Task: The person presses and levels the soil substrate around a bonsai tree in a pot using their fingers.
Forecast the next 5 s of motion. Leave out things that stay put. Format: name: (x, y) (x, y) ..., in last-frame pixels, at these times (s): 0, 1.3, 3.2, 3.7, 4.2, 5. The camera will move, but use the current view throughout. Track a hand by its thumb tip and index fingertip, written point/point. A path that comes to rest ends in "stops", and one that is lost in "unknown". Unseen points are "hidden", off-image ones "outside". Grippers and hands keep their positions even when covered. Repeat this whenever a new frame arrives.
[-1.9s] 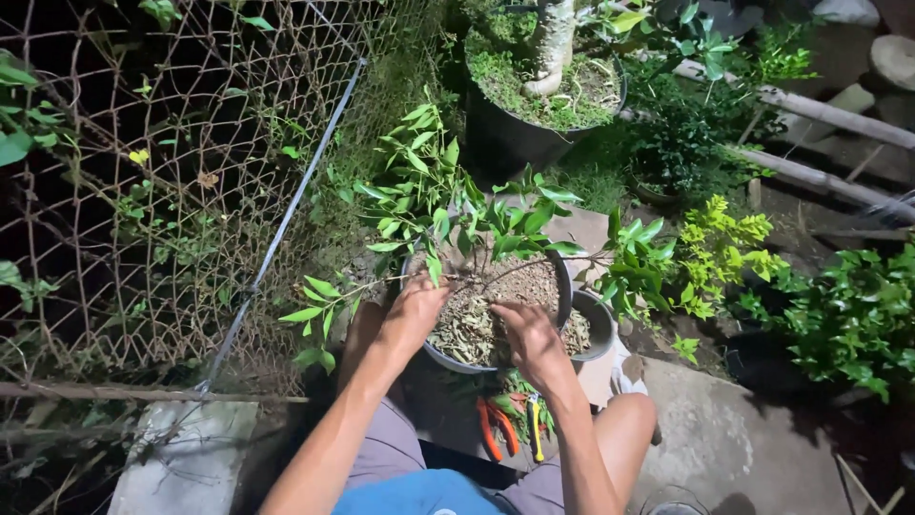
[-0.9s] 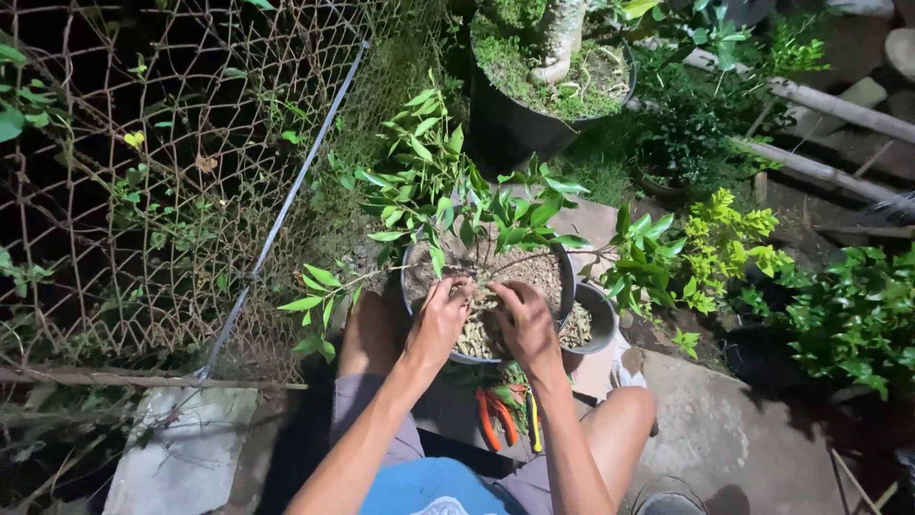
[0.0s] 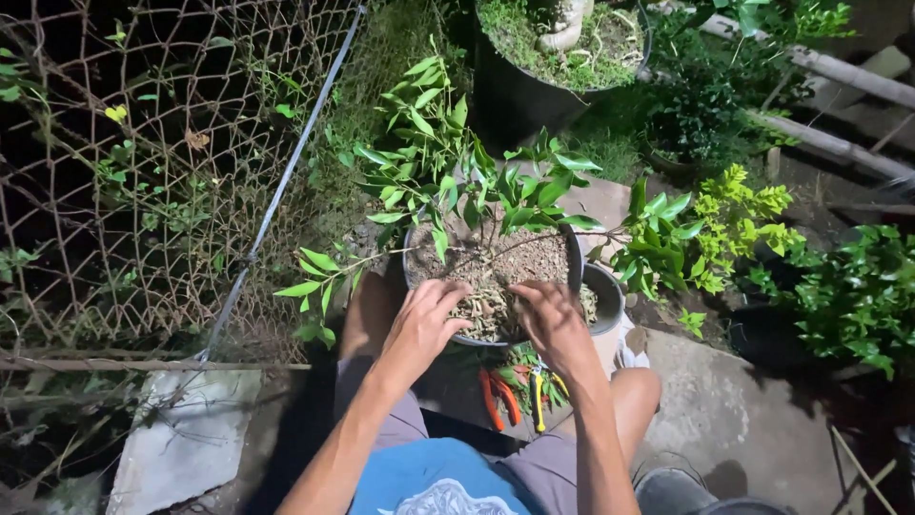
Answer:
left hand: (474, 323)/(473, 289) (490, 305)/(488, 272) (485, 295)/(474, 275) (482, 326)/(464, 278) (473, 321)/(465, 284) (463, 284)/(464, 268)
right hand: (522, 314)/(509, 287) (496, 313)/(498, 277) (538, 311)/(507, 281) (555, 263)/(530, 253) (526, 311)/(504, 280) (523, 298)/(516, 273)

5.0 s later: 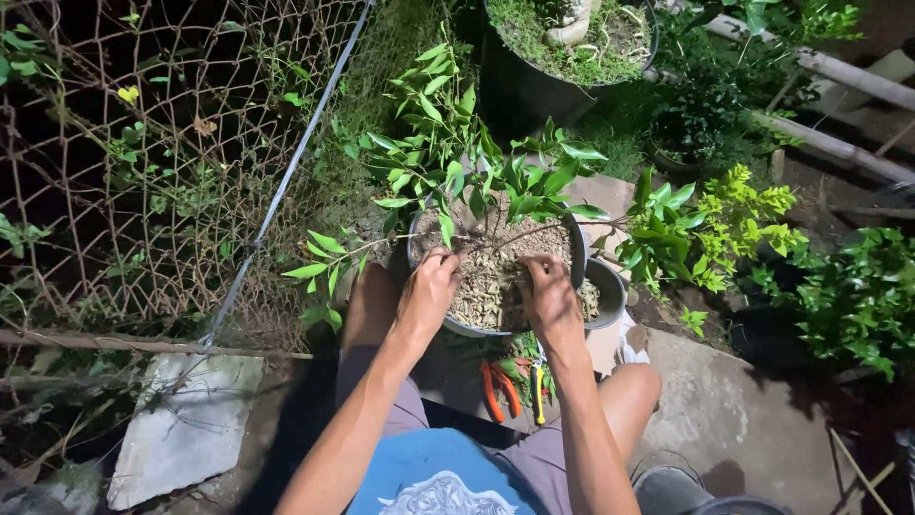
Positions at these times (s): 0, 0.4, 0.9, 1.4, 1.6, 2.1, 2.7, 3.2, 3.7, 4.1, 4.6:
left hand: (464, 276)/(466, 260) (470, 306)/(467, 267) (482, 301)/(484, 258) (491, 315)/(486, 248) (476, 296)/(479, 258) (478, 294)/(474, 260) (485, 282)/(484, 264) (456, 260)/(476, 265) (463, 272)/(474, 263) (477, 290)/(472, 262) (491, 285)/(488, 272)
right hand: (523, 290)/(517, 266) (521, 307)/(529, 265) (503, 297)/(504, 268) (494, 290)/(496, 260) (499, 298)/(491, 276) (478, 290)/(483, 264) (502, 278)/(497, 263) (496, 275)/(495, 256) (495, 287)/(490, 270) (492, 280)/(494, 261) (495, 292)/(490, 279)

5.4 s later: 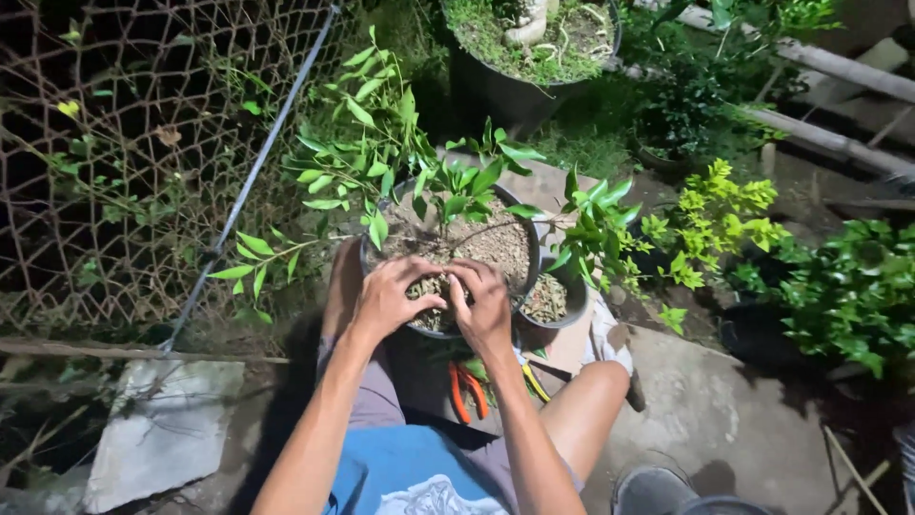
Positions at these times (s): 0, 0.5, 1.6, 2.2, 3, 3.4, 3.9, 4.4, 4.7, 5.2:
coarse tan soil substrate: (432, 296) (442, 286) (440, 294) (452, 307) (446, 295) (426, 296) (434, 296) (427, 294) stops
left hand: (445, 305)/(440, 272) (451, 304)/(444, 273) (447, 312)/(444, 267) (447, 294)/(449, 283) (439, 301)/(441, 295) (413, 284)/(410, 269) (417, 284)/(421, 269) (395, 290)/(406, 277) (424, 316)/(429, 283) (418, 300)/(416, 267)
right hand: (451, 278)/(444, 271) (460, 265)/(456, 257) (459, 275)/(461, 270) (485, 278)/(485, 273) (476, 286)/(481, 273) (470, 294)/(444, 273) (484, 301)/(457, 276) (474, 313)/(459, 280) (444, 323)/(436, 289) (452, 295)/(451, 268)

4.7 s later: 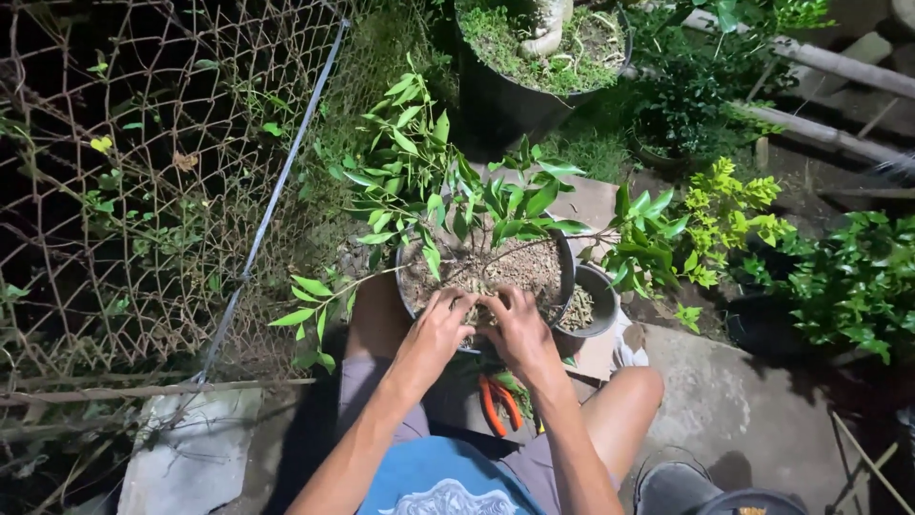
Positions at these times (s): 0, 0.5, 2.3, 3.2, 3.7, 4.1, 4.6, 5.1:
left hand: (475, 328)/(478, 296) (466, 313)/(461, 280) (472, 337)/(474, 307) (465, 307)/(446, 277) (469, 333)/(463, 298) (460, 303)/(457, 284) (459, 316)/(455, 287) (469, 319)/(478, 286)
right hand: (489, 333)/(480, 301) (501, 306)/(499, 280) (525, 318)/(493, 304) (527, 307)/(491, 280) (498, 341)/(484, 300) (508, 312)/(503, 291) (515, 320)/(519, 278) (489, 327)/(490, 289)

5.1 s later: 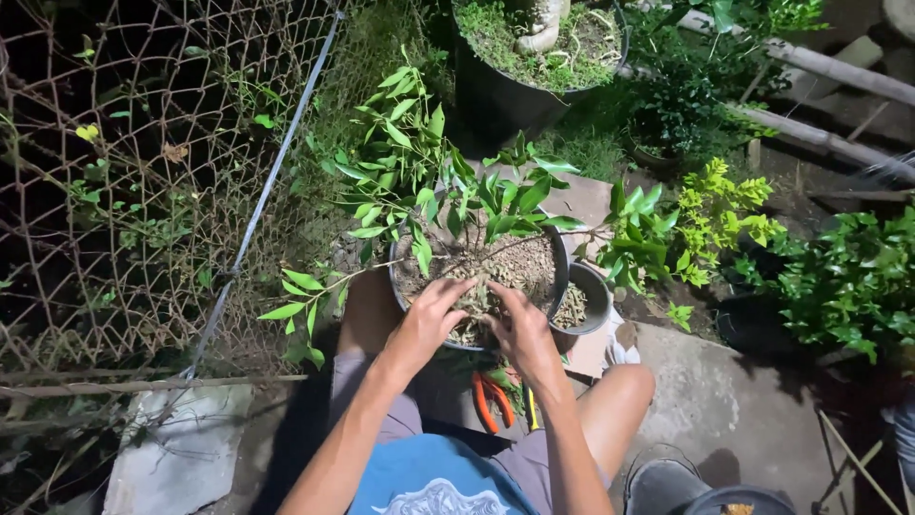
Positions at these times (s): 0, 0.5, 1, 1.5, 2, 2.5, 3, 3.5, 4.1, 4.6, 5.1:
left hand: (466, 315)/(474, 281) (461, 303)/(468, 287) (461, 305)/(466, 280) (462, 315)/(474, 278) (468, 299)/(473, 282) (475, 281)/(479, 275) (470, 277)/(474, 274) (470, 277)/(472, 273) (472, 277)/(474, 266) (465, 275)/(474, 265) (465, 278)/(473, 270)
right hand: (485, 323)/(487, 285) (501, 302)/(494, 287) (487, 312)/(484, 291) (478, 318)/(481, 283) (504, 301)/(499, 284) (513, 296)/(514, 288) (520, 301)/(522, 284) (502, 295)/(502, 290) (592, 294)/(603, 290) (488, 282)/(493, 277) (560, 291)/(565, 281)

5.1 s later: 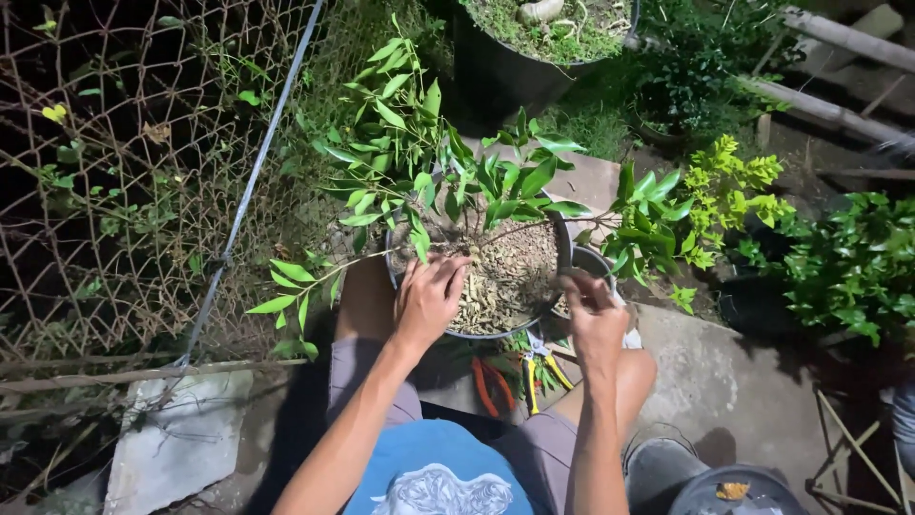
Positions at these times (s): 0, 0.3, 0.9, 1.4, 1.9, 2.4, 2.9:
coarse tan soil substrate: (490, 293) (492, 294) (468, 298) stops
left hand: (462, 270)/(471, 261) (462, 269)/(472, 262) (445, 276)/(474, 271) (418, 302)/(434, 295) (470, 291)/(465, 267) (434, 316)/(434, 288) (438, 320)/(438, 274)
right hand: (561, 283)/(566, 273) (594, 285)/(601, 278) (473, 307)/(472, 278) (510, 300)/(506, 280) (480, 282)/(474, 263) (503, 322)/(502, 280) (495, 329)/(497, 279)

